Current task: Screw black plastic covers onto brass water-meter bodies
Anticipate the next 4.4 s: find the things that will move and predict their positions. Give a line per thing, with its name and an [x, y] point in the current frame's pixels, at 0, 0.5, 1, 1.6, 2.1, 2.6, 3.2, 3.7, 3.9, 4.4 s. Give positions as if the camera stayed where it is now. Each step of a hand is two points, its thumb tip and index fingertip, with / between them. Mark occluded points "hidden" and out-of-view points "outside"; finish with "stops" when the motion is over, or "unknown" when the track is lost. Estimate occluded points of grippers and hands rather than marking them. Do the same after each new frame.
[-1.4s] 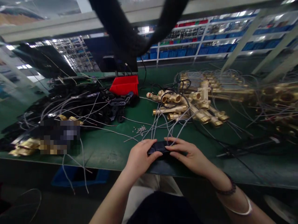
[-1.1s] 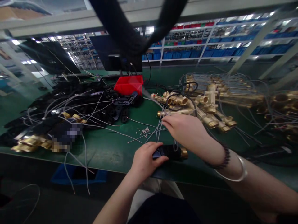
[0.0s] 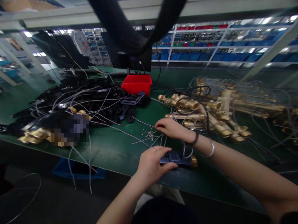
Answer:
brass meter body with black cover: [177, 159] [173, 157] [176, 158] [175, 158] [158, 155] [167, 152] [167, 152] [168, 153] [170, 154] [172, 156]
black electric screwdriver: [285, 169] [285, 169] [285, 169] [285, 169] [285, 169] [285, 169] [273, 158] outside hidden hidden
left hand: [175, 165]/[171, 149] [173, 164]/[170, 149] [174, 164]/[171, 149] [174, 163]/[170, 149] [166, 158]/[163, 149] [165, 155]/[161, 146] [165, 154]/[161, 145] [165, 155]/[163, 146] [166, 156]/[164, 147] [169, 159]/[167, 149]
right hand: [157, 129]/[154, 130] [181, 163]/[182, 160] [158, 138]/[157, 138] [157, 136]/[158, 135] [160, 160]/[163, 156] [241, 137]/[233, 135] [257, 149]/[277, 148] outside unknown

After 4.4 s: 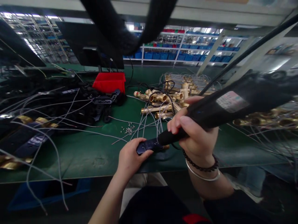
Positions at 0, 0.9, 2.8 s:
black electric screwdriver: [223, 107] [181, 97] hidden
left hand: [148, 150]/[145, 141] [150, 152]/[147, 143] [154, 156]/[151, 145]
right hand: [178, 118]/[186, 104] [152, 120]/[153, 109] unknown

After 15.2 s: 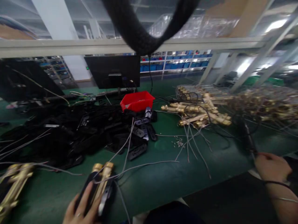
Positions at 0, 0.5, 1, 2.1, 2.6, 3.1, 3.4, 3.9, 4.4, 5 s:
brass meter body with black cover: [101, 190] hidden hidden [43, 209] stops
brass meter body with silver plate: hidden [175, 107] [171, 108] [161, 170] [164, 175] stops
black plastic cover: hidden hidden hidden hidden hidden hidden [141, 135] [152, 134] [157, 138] [139, 136]

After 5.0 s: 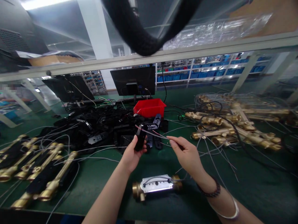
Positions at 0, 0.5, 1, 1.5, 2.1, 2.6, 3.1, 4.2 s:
black plastic cover: [140, 138] [136, 137] [136, 137] [141, 140] [146, 143] [150, 142] [159, 151] [173, 150]
left hand: [138, 135]/[145, 138] [132, 134]/[139, 137] [133, 134]/[139, 138] [141, 137]/[145, 136] [144, 140]/[149, 141] [150, 144]/[151, 138] [159, 157]/[160, 144] [158, 164]/[161, 157]
right hand: [170, 141]/[165, 140] [174, 144]/[171, 143] [173, 144]/[171, 144] [171, 146]/[168, 143] [170, 146]/[166, 144] [168, 146]/[165, 144] [168, 145]/[170, 146] [181, 160]/[173, 147]

